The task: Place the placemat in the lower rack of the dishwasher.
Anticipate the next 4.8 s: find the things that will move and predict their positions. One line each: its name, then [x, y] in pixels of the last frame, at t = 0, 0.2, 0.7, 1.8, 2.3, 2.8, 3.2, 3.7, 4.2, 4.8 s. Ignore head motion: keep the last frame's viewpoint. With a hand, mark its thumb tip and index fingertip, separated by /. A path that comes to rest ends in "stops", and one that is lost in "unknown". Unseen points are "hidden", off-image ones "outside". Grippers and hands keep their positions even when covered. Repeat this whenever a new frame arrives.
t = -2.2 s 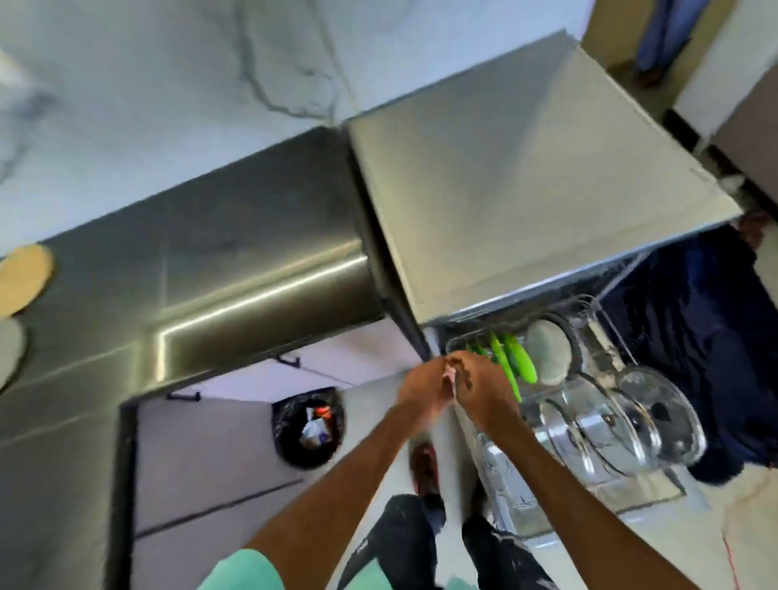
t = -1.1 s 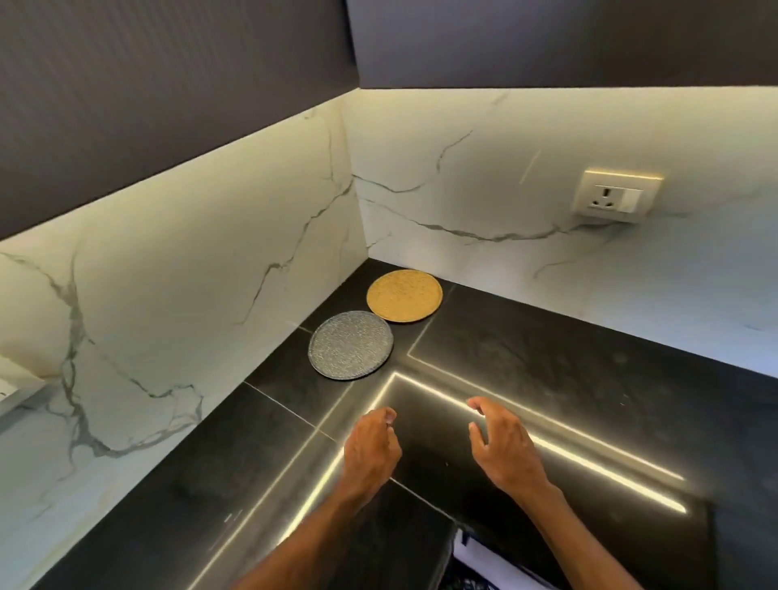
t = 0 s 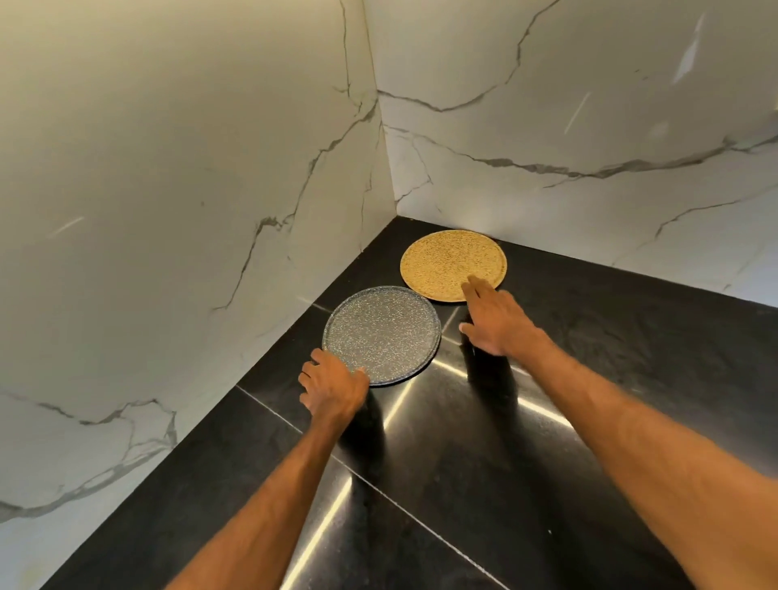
round grey speckled placemat: [382, 335] [382, 335] [379, 349] [403, 403] outside hidden hidden hidden hidden hidden
round golden speckled placemat: [453, 265] [456, 267] [461, 272] [568, 460] outside hidden hidden hidden hidden hidden
left hand: [362, 372]/[320, 360] [353, 376]/[318, 358] [342, 387]/[328, 381] [387, 464]/[383, 456] outside unknown
right hand: [462, 325]/[466, 281] [451, 330]/[462, 299] [441, 324]/[455, 291] [614, 457]/[654, 458] unknown

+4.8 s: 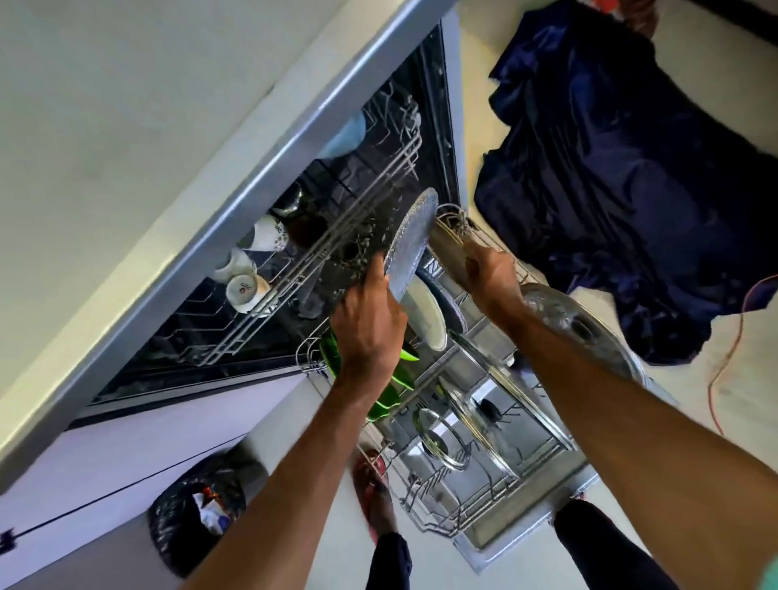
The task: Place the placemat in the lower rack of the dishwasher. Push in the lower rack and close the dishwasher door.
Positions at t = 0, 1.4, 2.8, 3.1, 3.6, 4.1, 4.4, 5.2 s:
round grey speckled placemat: [410, 243] [494, 206] [481, 237] [486, 243] stops
round golden speckled placemat: [451, 252] [459, 267] stops
lower wire dishwasher rack: [452, 371] [452, 371] [452, 371] [452, 371] [452, 371] [443, 361] [437, 350] [377, 293]
left hand: [389, 288]/[378, 254] [435, 215]/[452, 185] [436, 287]/[438, 261] [440, 305]/[439, 283] [582, 486]/[613, 530] [516, 492]/[513, 482] [507, 483]/[490, 471] [432, 384]/[426, 376]
right hand: [474, 259]/[465, 269] [516, 205]/[515, 187] [513, 243]/[516, 244] [541, 250]/[539, 254] [655, 426]/[636, 448] [592, 419]/[570, 432] [581, 412]/[562, 409] [487, 345]/[471, 335]

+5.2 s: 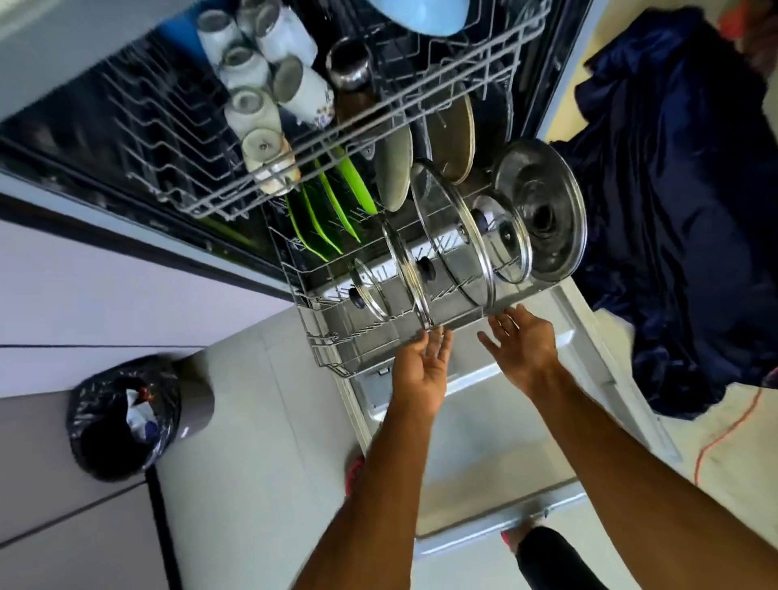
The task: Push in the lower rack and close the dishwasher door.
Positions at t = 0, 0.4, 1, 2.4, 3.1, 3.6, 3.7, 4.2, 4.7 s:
lower wire dishwasher rack: [407, 225] [397, 190] [381, 170] hidden [403, 231] hidden hidden hidden hidden
silver dishwasher door: [486, 408] [486, 408] [486, 408] [469, 381] [495, 390] [417, 196] [389, 162] [376, 148] [402, 150]
left hand: [437, 339]/[434, 329] [407, 276]/[405, 262] [388, 231]/[381, 218] [472, 508]/[479, 513] outside/[466, 578] [225, 352]/[268, 288] [161, 245]/[209, 180] [210, 112]/[191, 45] unknown
right hand: [510, 318]/[497, 302] [474, 245]/[473, 242] [448, 198]/[430, 196] [595, 499]/[549, 489] [672, 564]/[616, 540] [498, 239]/[486, 180] [447, 66]/[432, 61] outside unknown

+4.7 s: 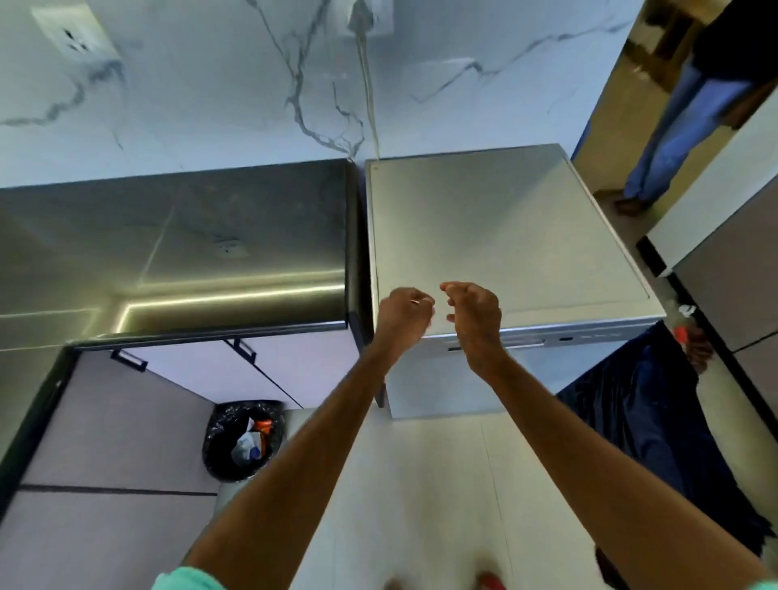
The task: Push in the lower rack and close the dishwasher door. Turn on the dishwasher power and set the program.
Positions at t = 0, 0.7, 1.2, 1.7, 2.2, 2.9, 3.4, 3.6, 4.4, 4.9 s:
left hand: [428, 300]/[434, 305] [364, 115]/[327, 42] [337, 67]/[318, 52] [327, 83]/[321, 66] [318, 75]/[318, 63] [377, 218]/[362, 225] [429, 373]/[417, 320] [424, 374]/[415, 323] [415, 362]/[413, 334] [410, 361]/[411, 333]
right hand: [449, 287]/[439, 290] [390, 95]/[399, 53] [375, 93]/[385, 83] [369, 98]/[379, 91] [386, 113]/[394, 109] [425, 259]/[414, 241] [466, 372]/[481, 319] [455, 377]/[478, 322] [445, 366]/[478, 328] [445, 366]/[480, 330]

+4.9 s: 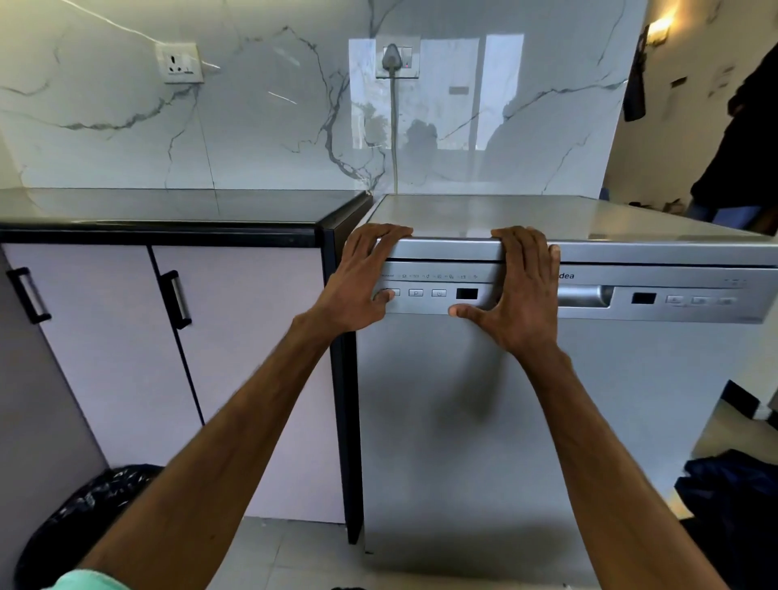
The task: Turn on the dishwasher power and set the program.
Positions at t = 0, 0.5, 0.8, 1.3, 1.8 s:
right hand: [450, 303]/[502, 236] [449, 304]/[501, 235] [452, 309]/[502, 236] [467, 313]/[504, 234] [465, 312]/[505, 234]

